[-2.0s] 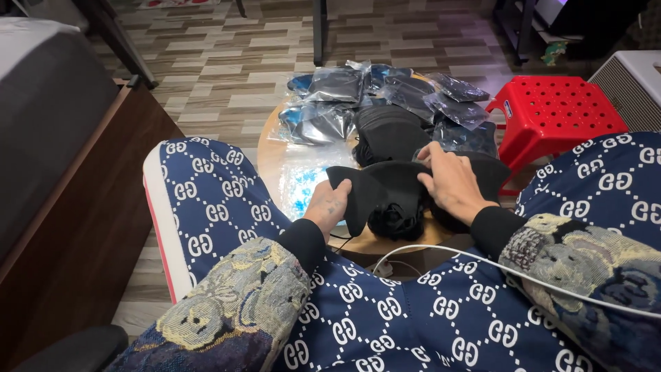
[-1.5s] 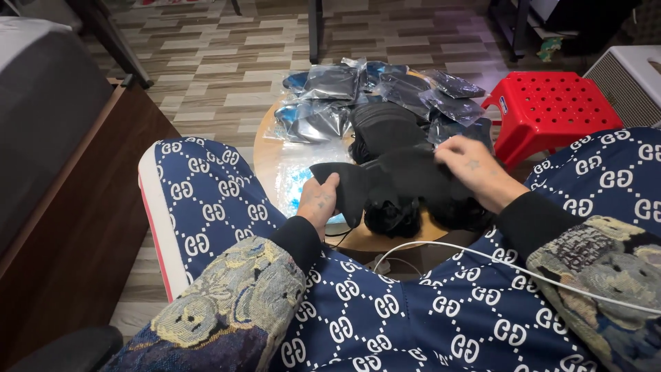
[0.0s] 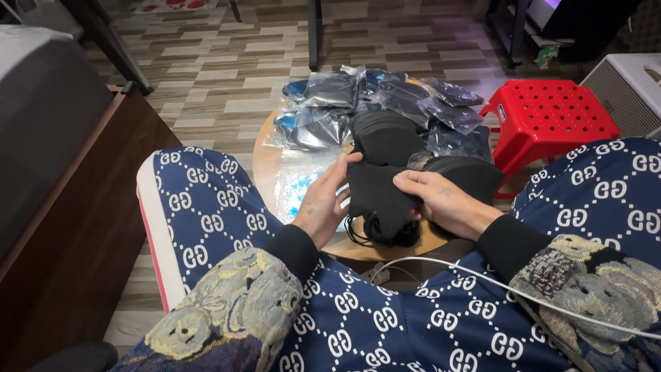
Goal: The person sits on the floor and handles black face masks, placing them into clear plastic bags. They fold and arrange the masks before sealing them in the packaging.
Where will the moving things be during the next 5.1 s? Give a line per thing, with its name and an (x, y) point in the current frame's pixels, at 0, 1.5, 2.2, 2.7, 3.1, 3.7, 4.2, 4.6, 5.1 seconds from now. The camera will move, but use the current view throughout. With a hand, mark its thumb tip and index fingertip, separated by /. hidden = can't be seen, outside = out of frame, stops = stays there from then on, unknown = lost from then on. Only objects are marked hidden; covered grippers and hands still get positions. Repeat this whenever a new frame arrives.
stack of black face masks: (379, 196) (349, 200) (367, 204) (375, 203) (380, 197) (379, 198) (366, 206) (353, 205) (356, 206)
black face mask: hidden (396, 192) (380, 201) hidden hidden hidden hidden hidden hidden
left hand: (344, 156)/(361, 153) (346, 182)/(341, 197) (372, 175)/(376, 198) (365, 167)/(368, 191) (343, 159)/(361, 156) (344, 162)/(361, 161) (364, 181)/(359, 194) (350, 182)/(345, 194) (350, 186)/(346, 196)
right hand: (395, 181)/(389, 190) (420, 176)/(419, 168) (395, 192)/(398, 191) (393, 187)/(397, 181) (399, 181)/(391, 190) (391, 181)/(387, 197) (388, 189)/(387, 197) (399, 212)/(395, 204) (406, 199)/(408, 188)

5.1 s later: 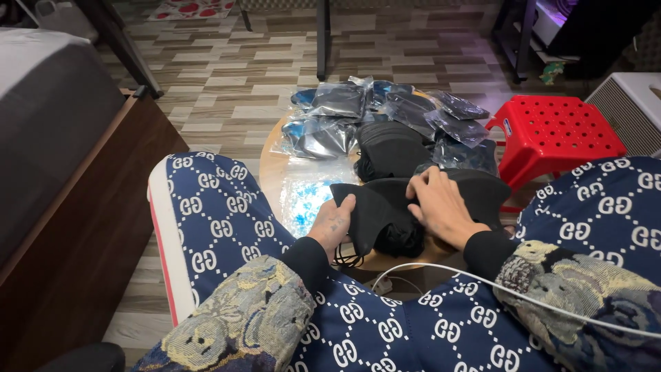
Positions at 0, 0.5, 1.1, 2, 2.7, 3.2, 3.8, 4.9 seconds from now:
stack of black face masks: (362, 212) (362, 211) (376, 213) (386, 213) (389, 209) (358, 208) (361, 208) (377, 212)
black face mask: (395, 195) (404, 190) (385, 208) hidden hidden hidden hidden hidden
black face mask: hidden hidden hidden hidden hidden (393, 194) (398, 193) (384, 208)
left hand: (358, 192)/(352, 202) (357, 190)/(354, 202) (384, 187)/(377, 199) (386, 176)/(382, 197) (384, 174)/(393, 186) (353, 187)/(345, 200) (360, 188)/(352, 199) (383, 188)/(381, 198)
right hand: (411, 207)/(414, 196) (424, 174)/(423, 167) (404, 204)/(401, 200) (400, 194)/(397, 209) (400, 189)/(398, 201) (403, 214)/(402, 207) (415, 189)/(415, 175) (400, 200)/(404, 190)

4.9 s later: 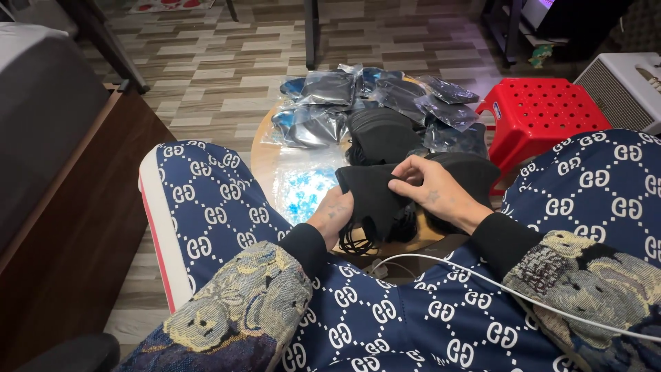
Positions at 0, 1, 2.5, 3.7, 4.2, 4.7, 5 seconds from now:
stack of black face masks: (369, 199) (379, 192) (352, 195) (364, 200) (377, 198) (380, 196) (383, 196)
black face mask: hidden hidden (393, 184) (384, 197) (379, 196) hidden hidden
left hand: (374, 174)/(372, 186) (346, 154)/(362, 147) (343, 178)/(334, 187) (372, 176)/(373, 186) (358, 143)/(377, 175) (348, 153)/(363, 152) (353, 157)/(366, 153)
right hand: (391, 187)/(395, 177) (398, 170)/(388, 182) (406, 184)/(406, 170) (406, 183)/(406, 176) (400, 183)/(406, 182) (400, 174)/(398, 191) (394, 173)/(389, 194)

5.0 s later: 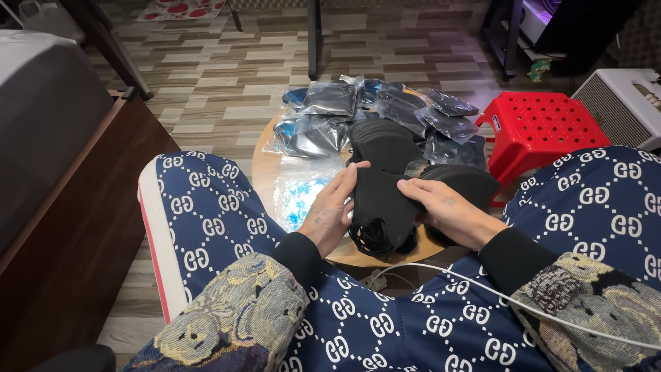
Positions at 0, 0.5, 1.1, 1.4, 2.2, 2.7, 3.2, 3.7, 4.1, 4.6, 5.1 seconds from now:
stack of black face masks: (384, 205) (383, 209) (351, 203) (353, 204) (339, 195) (371, 209) (380, 207) (382, 203) (385, 204) (361, 205) (360, 199)
black face mask: hidden hidden (391, 193) (391, 193) (430, 191) (379, 205) hidden hidden hidden hidden hidden
left hand: (355, 165)/(368, 162) (384, 189)/(386, 199) (346, 190)/(339, 198) (346, 191)/(339, 201) (332, 183)/(325, 189) (374, 185)/(369, 194) (360, 161)/(365, 188) (345, 166)/(361, 158) (350, 165)/(368, 166) (352, 191)/(350, 204) (355, 183)/(355, 196)
right hand: (395, 182)/(391, 203) (397, 183)/(396, 191) (401, 213)/(398, 210) (401, 220)/(397, 211) (447, 175)/(441, 167) (401, 195)/(403, 189) (400, 193)/(404, 184) (403, 184)/(395, 192) (403, 180)/(395, 194) (397, 191)/(396, 194) (389, 190)/(390, 174)

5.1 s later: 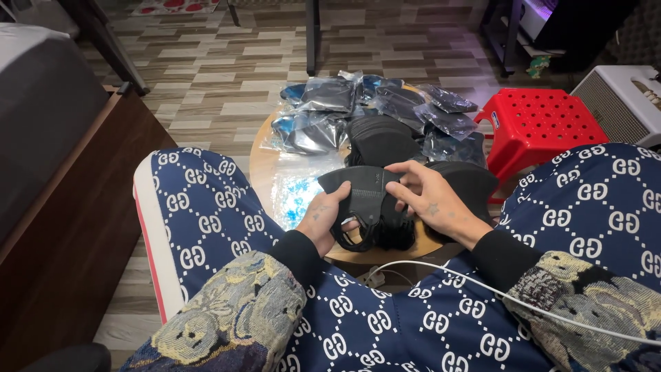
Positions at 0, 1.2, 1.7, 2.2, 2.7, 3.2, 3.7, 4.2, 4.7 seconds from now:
stack of black face masks: (358, 196) (349, 202) (349, 202) (363, 204) (375, 203) (378, 201) (381, 201) (361, 199) (351, 196)
black face mask: hidden (385, 193) (397, 185) (374, 202) hidden hidden hidden hidden hidden
left hand: (353, 180)/(353, 193) (347, 183)/(338, 191) (346, 186)/(336, 190) (365, 180)/(357, 182) (364, 162)/(372, 186) (362, 157)/(371, 169) (347, 161)/(365, 159) (356, 193)/(353, 201) (345, 188)/(339, 191)
right hand: (387, 186)/(389, 170) (398, 206)/(401, 172) (418, 164)/(416, 157) (395, 194)/(386, 190) (398, 190)/(402, 183) (395, 180)/(395, 196) (394, 175)/(387, 192) (394, 181)/(395, 188) (390, 212)/(389, 206)

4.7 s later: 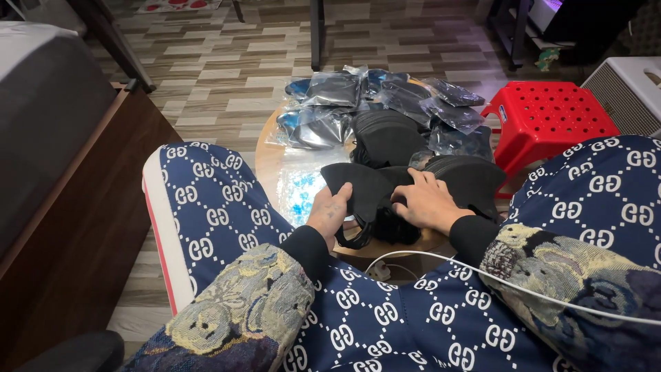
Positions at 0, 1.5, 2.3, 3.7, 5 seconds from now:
stack of black face masks: (356, 189) (346, 184) (380, 195) (384, 197) (353, 191)
black face mask: (396, 182) (406, 203) (382, 193) hidden hidden
left hand: (351, 181)/(345, 185) (343, 176)/(333, 176) (370, 159)/(381, 182) (384, 175)/(388, 188) (345, 177)/(336, 182)
right hand: (396, 206)/(395, 201) (412, 183)/(400, 189) (396, 184)/(402, 202) (396, 168)/(394, 181) (410, 185)/(411, 171)

